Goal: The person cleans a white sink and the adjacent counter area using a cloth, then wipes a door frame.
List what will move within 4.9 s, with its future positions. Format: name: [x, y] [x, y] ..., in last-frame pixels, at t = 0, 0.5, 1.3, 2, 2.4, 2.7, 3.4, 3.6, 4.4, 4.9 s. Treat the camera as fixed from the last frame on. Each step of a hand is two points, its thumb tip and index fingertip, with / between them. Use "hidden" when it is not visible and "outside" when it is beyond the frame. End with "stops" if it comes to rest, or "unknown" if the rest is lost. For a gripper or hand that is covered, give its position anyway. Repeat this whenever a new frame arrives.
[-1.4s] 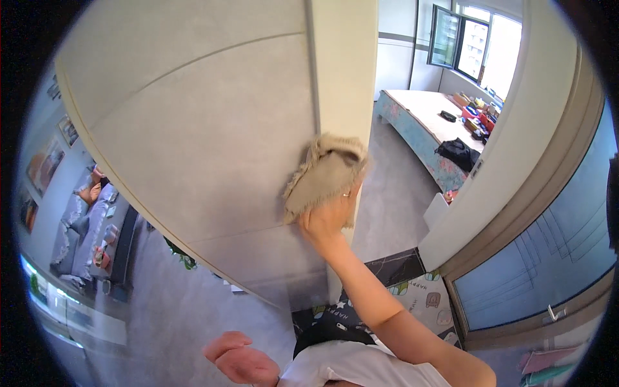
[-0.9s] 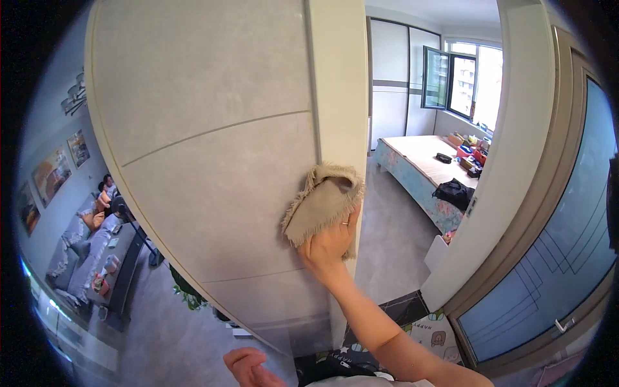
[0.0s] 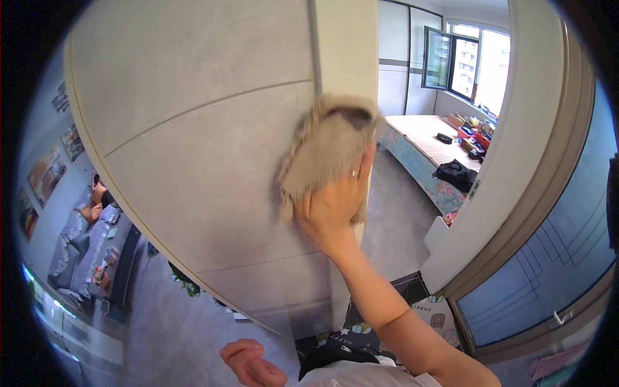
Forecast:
beige frayed cleaning cloth: [327, 153] [335, 172] [204, 128] [134, 136] [190, 80] [257, 53] [170, 144] [196, 215] [221, 218] [322, 195]
left hand: [252, 358]/[259, 354] [254, 358]/[260, 355] [256, 194]/[214, 116] [143, 93]/[103, 71] [217, 44]/outside [303, 41]/outside [194, 137]/[174, 99] [209, 191]/[171, 170] [250, 213]/[217, 190] [355, 210]/[365, 178]
right hand: [306, 169]/[318, 137] [303, 176]/[314, 142] [211, 160]/[199, 119] [288, 209]/[267, 186] [292, 230]/[269, 219] [296, 237]/[274, 228] [299, 280]/[280, 278] [314, 291]/[298, 288] [327, 300]/[316, 298] [336, 300]/[326, 298]

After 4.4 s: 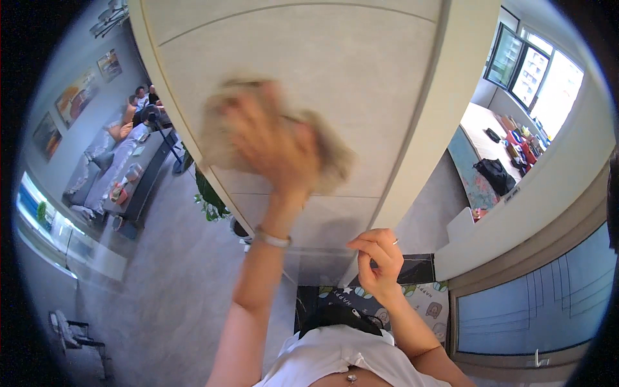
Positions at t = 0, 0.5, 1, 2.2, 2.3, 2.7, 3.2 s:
beige frayed cleaning cloth: [274, 134] [388, 138] [387, 147] [358, 205] stops
left hand: [309, 135]/[277, 101] [416, 164]/[436, 135] [409, 172]/[425, 139] [391, 216]/[390, 195] stops
right hand: [362, 251]/[353, 246] [370, 254]/[363, 248] [398, 246]/[393, 241] [414, 144]/[413, 157] stops

